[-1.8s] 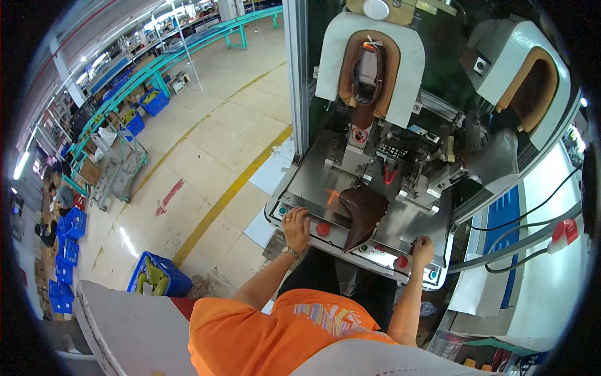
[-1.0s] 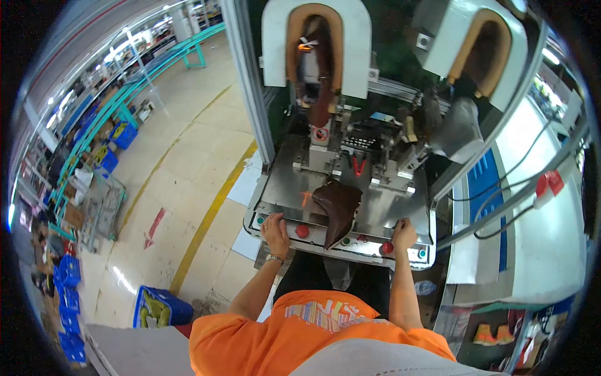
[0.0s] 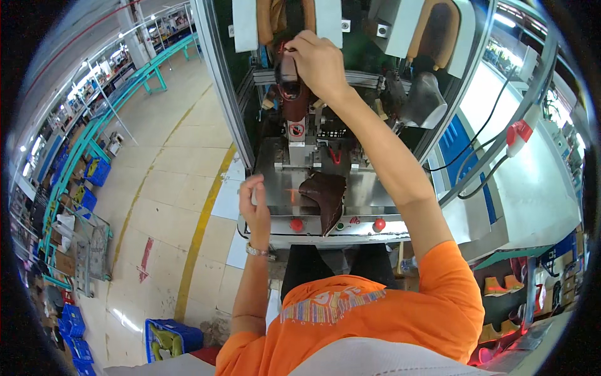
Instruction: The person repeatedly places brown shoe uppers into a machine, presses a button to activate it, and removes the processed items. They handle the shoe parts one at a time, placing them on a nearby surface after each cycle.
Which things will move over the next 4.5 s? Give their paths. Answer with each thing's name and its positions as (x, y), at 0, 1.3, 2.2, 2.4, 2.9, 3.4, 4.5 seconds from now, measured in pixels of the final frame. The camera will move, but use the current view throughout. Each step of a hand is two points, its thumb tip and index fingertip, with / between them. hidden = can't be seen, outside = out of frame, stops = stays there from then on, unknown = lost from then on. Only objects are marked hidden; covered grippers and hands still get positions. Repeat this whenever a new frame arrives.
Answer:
brown leather boot upper: (292, 83) (456, 310) hidden hidden hidden hidden hidden
brown leather boot upper: (325, 197) (325, 197) (325, 197) (325, 197) (305, 193) (291, 88) (295, 79)
left hand: (259, 183)/(262, 178) (430, 283)/(428, 291) (313, 219)/(313, 215) (299, 216)/(300, 213) (277, 197)/(283, 190) (263, 65)/(268, 64) (279, 86)/(286, 74)
right hand: (290, 54)/(292, 47) (485, 309)/(485, 301) (399, 222)/(394, 218) (355, 193)/(347, 198) (327, 174)/(316, 163) (314, 65)/(311, 61) (325, 122)/(323, 124)

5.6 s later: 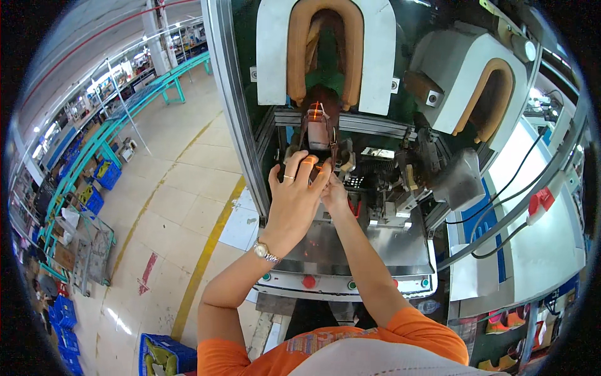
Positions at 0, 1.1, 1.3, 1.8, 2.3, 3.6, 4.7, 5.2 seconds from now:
brown leather boot upper: (319, 127) (320, 126) (318, 143) stops
brown leather boot upper: hidden hidden hidden (518, 341) (518, 341) (518, 341) (525, 333) (503, 316)
left hand: (314, 192)/(326, 166) (313, 191)/(326, 166) (288, 211)/(288, 186) (245, 265)/(234, 257) (284, 262)/(274, 252) (518, 298)/(531, 284) (510, 309)/(522, 296) (467, 305)/(472, 322)
right hand: (332, 169)/(323, 167) (329, 174)/(321, 174) (333, 198)/(327, 195) (408, 286)/(407, 282) (394, 366)/(395, 357) (453, 358)/(452, 359) (533, 344)/(538, 336) (523, 320)/(527, 305)

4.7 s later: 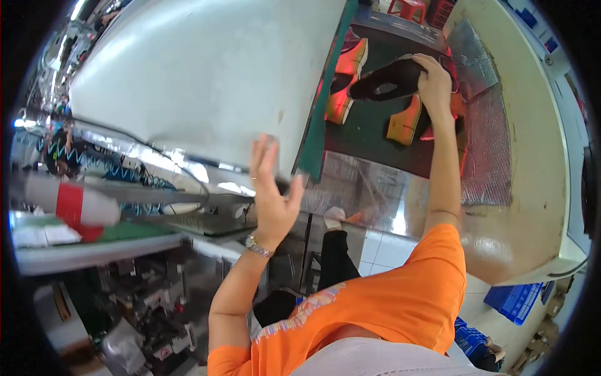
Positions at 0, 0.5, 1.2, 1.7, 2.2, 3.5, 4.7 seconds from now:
brown leather boot upper: (390, 81) (243, 341) (194, 356) (131, 365) (129, 371) hidden (126, 353)
left hand: (294, 179)/(275, 151) (231, 331)/(257, 328) (170, 369)/(166, 358) (117, 356)/(112, 353) (162, 375)/outside (165, 355)/(151, 356) (176, 347)/(151, 348)
right hand: (427, 72)/(417, 57) (258, 344)/(222, 347) (203, 327)/(200, 324) (104, 321)/(103, 320) (151, 294)/(150, 289) (145, 288)/(146, 292) (160, 292)/(160, 302)

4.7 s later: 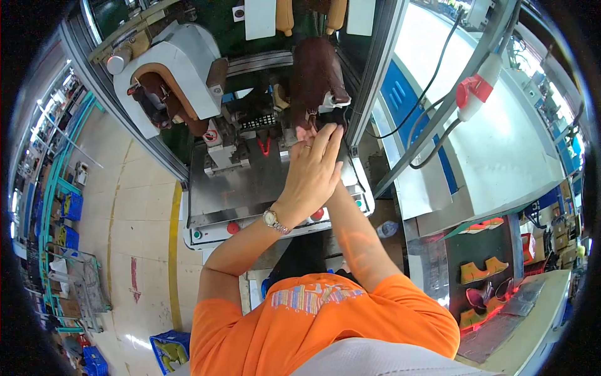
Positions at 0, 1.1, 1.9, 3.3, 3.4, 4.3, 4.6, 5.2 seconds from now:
brown leather boot upper: (167, 103) (167, 103) (167, 103) (141, 135) (149, 155) (418, 279) (466, 248) (472, 237)
brown leather boot upper: (317, 85) (316, 82) (314, 71) stops
left hand: (337, 164)/(339, 129) (324, 167)/(329, 133) (186, 185)/(181, 175) (107, 168)/(105, 160) (112, 182)/(108, 173) (349, 214)/(357, 210) (355, 231)/(364, 223) (341, 251)/(349, 245)
right hand: (319, 132)/(309, 132) (315, 123)/(309, 119) (357, 206)/(363, 192) (340, 180)/(332, 171) (326, 177)/(319, 163) (434, 268)/(437, 262) (475, 250)/(481, 245) (471, 276)/(472, 279)

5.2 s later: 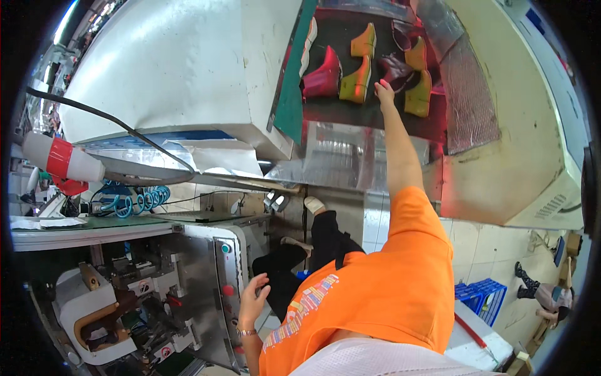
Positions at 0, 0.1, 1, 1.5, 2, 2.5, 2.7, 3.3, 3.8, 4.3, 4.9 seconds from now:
brown leather boot upper: (395, 71) (388, 73) (200, 298) (185, 368) outside outside outside (143, 375) (141, 369) (141, 373) (139, 374)
left hand: (269, 288)/(265, 275) (270, 286)/(266, 274) (212, 303)/(208, 271) (214, 356)/(173, 358) outside/(193, 374) outside outside outside outside outside outside
right hand: (373, 83)/(377, 81) (375, 76)/(376, 77) (294, 262)/(282, 257) (150, 341)/(162, 341) outside outside outside (125, 373)/(122, 371) (144, 360)/(140, 351) (153, 348)/(158, 353) (157, 347)/(160, 352)

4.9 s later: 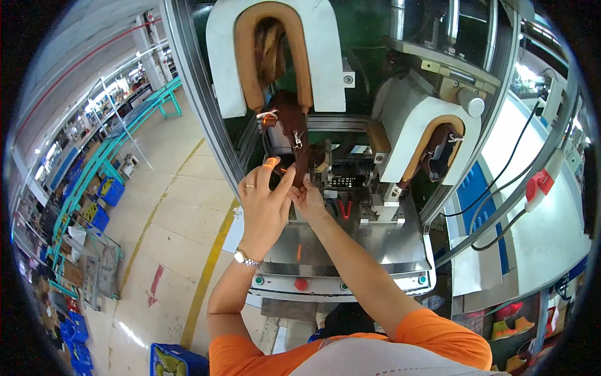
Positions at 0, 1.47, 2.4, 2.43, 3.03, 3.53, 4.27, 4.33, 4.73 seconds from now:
brown leather boot upper: (435, 155) (435, 155) (435, 155) (435, 155) (435, 155) (435, 155) (435, 155) (435, 155) (467, 223)
left hand: (281, 195)/(290, 171) (273, 193)/(284, 167) (281, 196)/(291, 173) (280, 196)/(290, 173) (282, 197)/(288, 174) (252, 279)/(237, 270) (254, 276)/(240, 266) (251, 277)/(237, 268) (355, 280)/(346, 253)
right hand: (307, 174)/(297, 174) (305, 173)/(298, 182) (314, 174)/(303, 173) (313, 175)/(303, 173) (310, 174)/(301, 175) (461, 240)/(461, 239) (475, 218)/(482, 204) (471, 217)/(477, 200) (531, 219)/(533, 212)

